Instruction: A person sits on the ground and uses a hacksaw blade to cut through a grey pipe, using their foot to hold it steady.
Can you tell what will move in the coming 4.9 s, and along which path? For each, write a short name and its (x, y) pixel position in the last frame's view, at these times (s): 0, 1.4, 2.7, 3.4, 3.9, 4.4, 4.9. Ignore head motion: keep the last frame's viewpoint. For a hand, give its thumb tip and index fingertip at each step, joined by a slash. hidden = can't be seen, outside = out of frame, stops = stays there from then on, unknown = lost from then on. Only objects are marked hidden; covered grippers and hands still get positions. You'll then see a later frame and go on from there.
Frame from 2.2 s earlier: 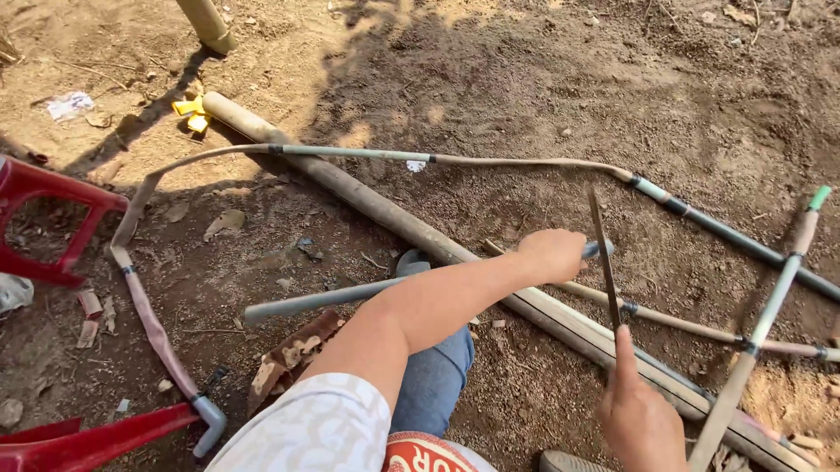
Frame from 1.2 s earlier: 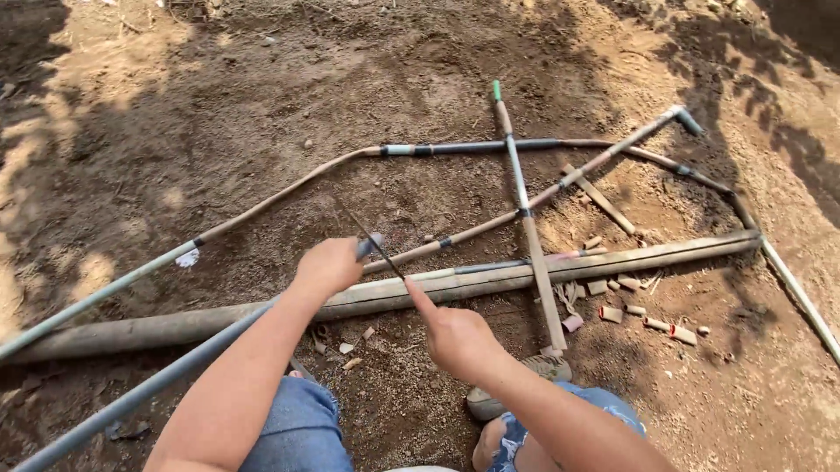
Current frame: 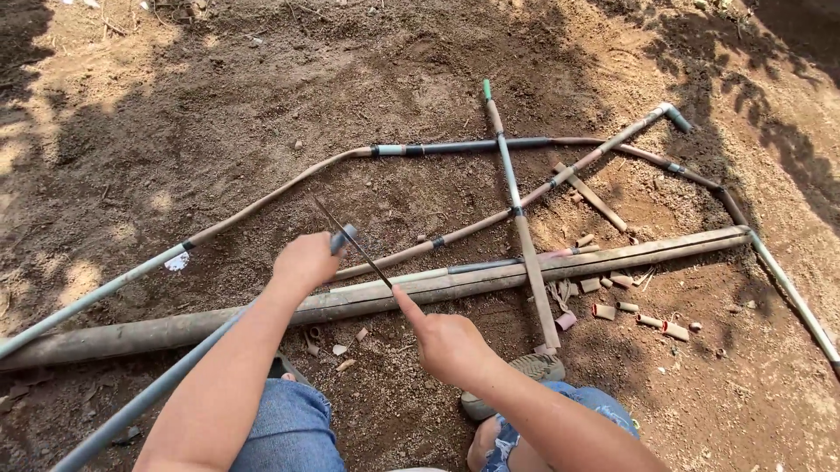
grey plastic pipe: (217, 338) (239, 355) (317, 211) (318, 264) (291, 282) (337, 234) (366, 244)
hacksaw blade with black handle: (353, 244) (374, 236) (417, 169) (431, 197) (376, 206) (342, 234) (350, 217)
left hand: (339, 254)/(330, 258) (375, 265)/(369, 271) (327, 214)/(320, 212) (329, 273)/(342, 253) (343, 261)/(343, 241) (342, 247)/(359, 237) (381, 250)/(378, 253)
right hand: (426, 332)/(400, 288) (443, 319)/(426, 273) (466, 315)/(463, 241) (515, 301)/(501, 300) (466, 321)/(448, 281) (454, 320)/(451, 302) (448, 295)/(452, 297)

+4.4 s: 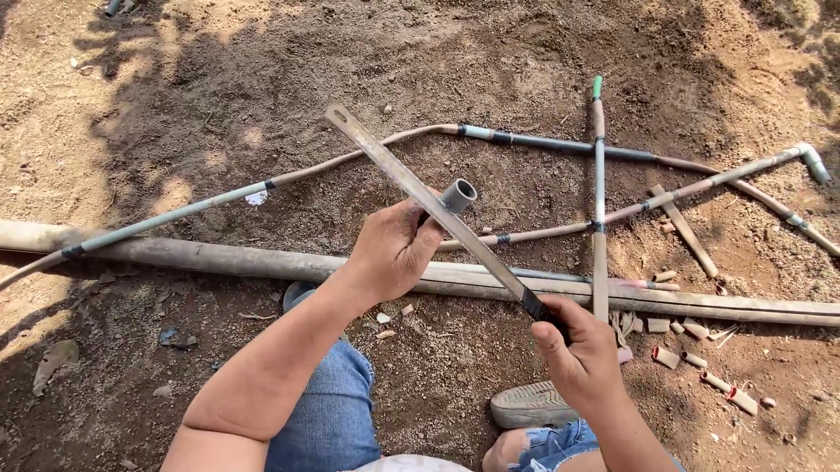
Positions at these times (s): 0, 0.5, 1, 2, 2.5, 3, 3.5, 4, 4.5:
grey plastic pipe: (440, 210) (457, 226) (414, 195) (452, 237) (422, 203) (437, 214) (445, 223) (327, 277) (422, 211)
hacksaw blade with black handle: (437, 210) (448, 195) (442, 201) (439, 194) (446, 201) (452, 205) (450, 202) (444, 203) (442, 207)
left hand: (443, 224)/(459, 218) (472, 236)/(465, 238) (432, 208)/(410, 214) (464, 248)/(441, 254) (437, 213)/(418, 216) (450, 223)/(433, 218) (456, 234)/(437, 228) (451, 239)/(430, 237) (435, 221)/(412, 221)
right hand: (531, 328)/(528, 308) (529, 301)/(528, 303) (516, 288)/(522, 303) (510, 282)/(512, 299) (513, 287)/(517, 310) stops

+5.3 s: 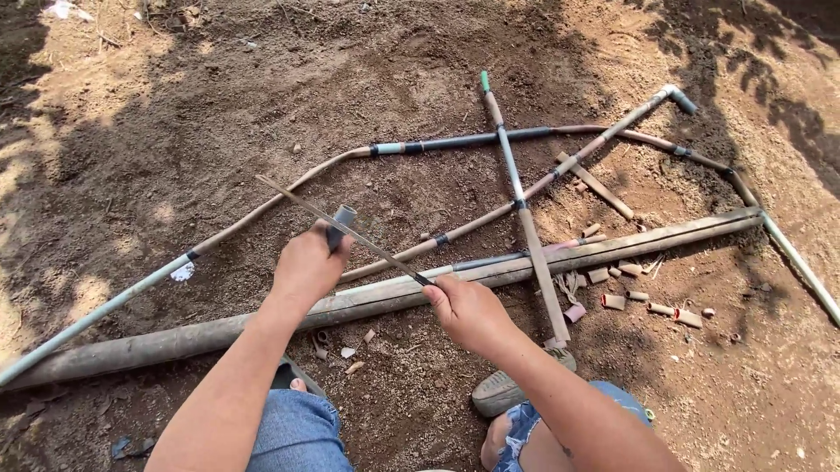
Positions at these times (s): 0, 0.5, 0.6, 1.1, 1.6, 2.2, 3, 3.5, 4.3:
grey plastic pipe: (333, 237) (355, 252) (352, 252) (338, 248) (346, 249) (326, 243) (337, 242) (319, 235) (326, 238)
left hand: (350, 241)/(332, 247) (367, 261)/(352, 266) (363, 263)/(347, 267) (352, 256)/(339, 259) (356, 257)/(345, 256) (341, 254)/(330, 255) (350, 251)/(337, 254) (334, 242)/(322, 250) (339, 244)/(327, 253)

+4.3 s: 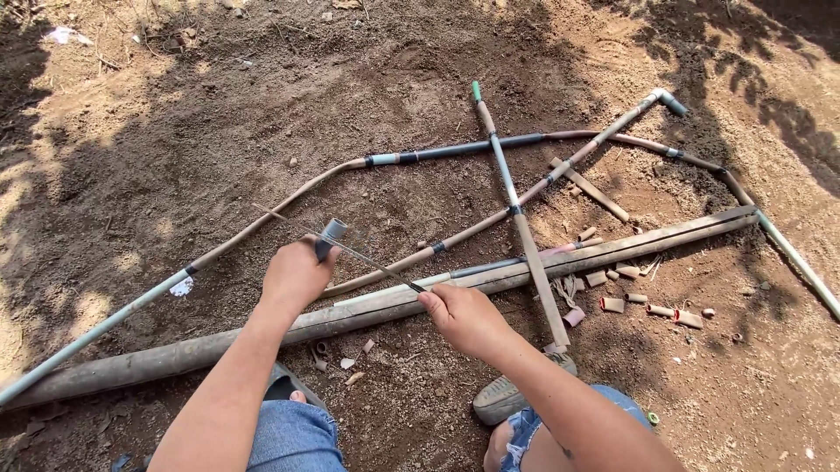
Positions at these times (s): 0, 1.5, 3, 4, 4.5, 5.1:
grey plastic pipe: (323, 248) (351, 257) (343, 257) (340, 261) (330, 255) (353, 267)
left hand: (336, 253)/(324, 263) (366, 263)/(351, 271) (362, 264)/(348, 267) (351, 271)/(338, 276) (347, 265)/(331, 272) (371, 278)/(355, 284)

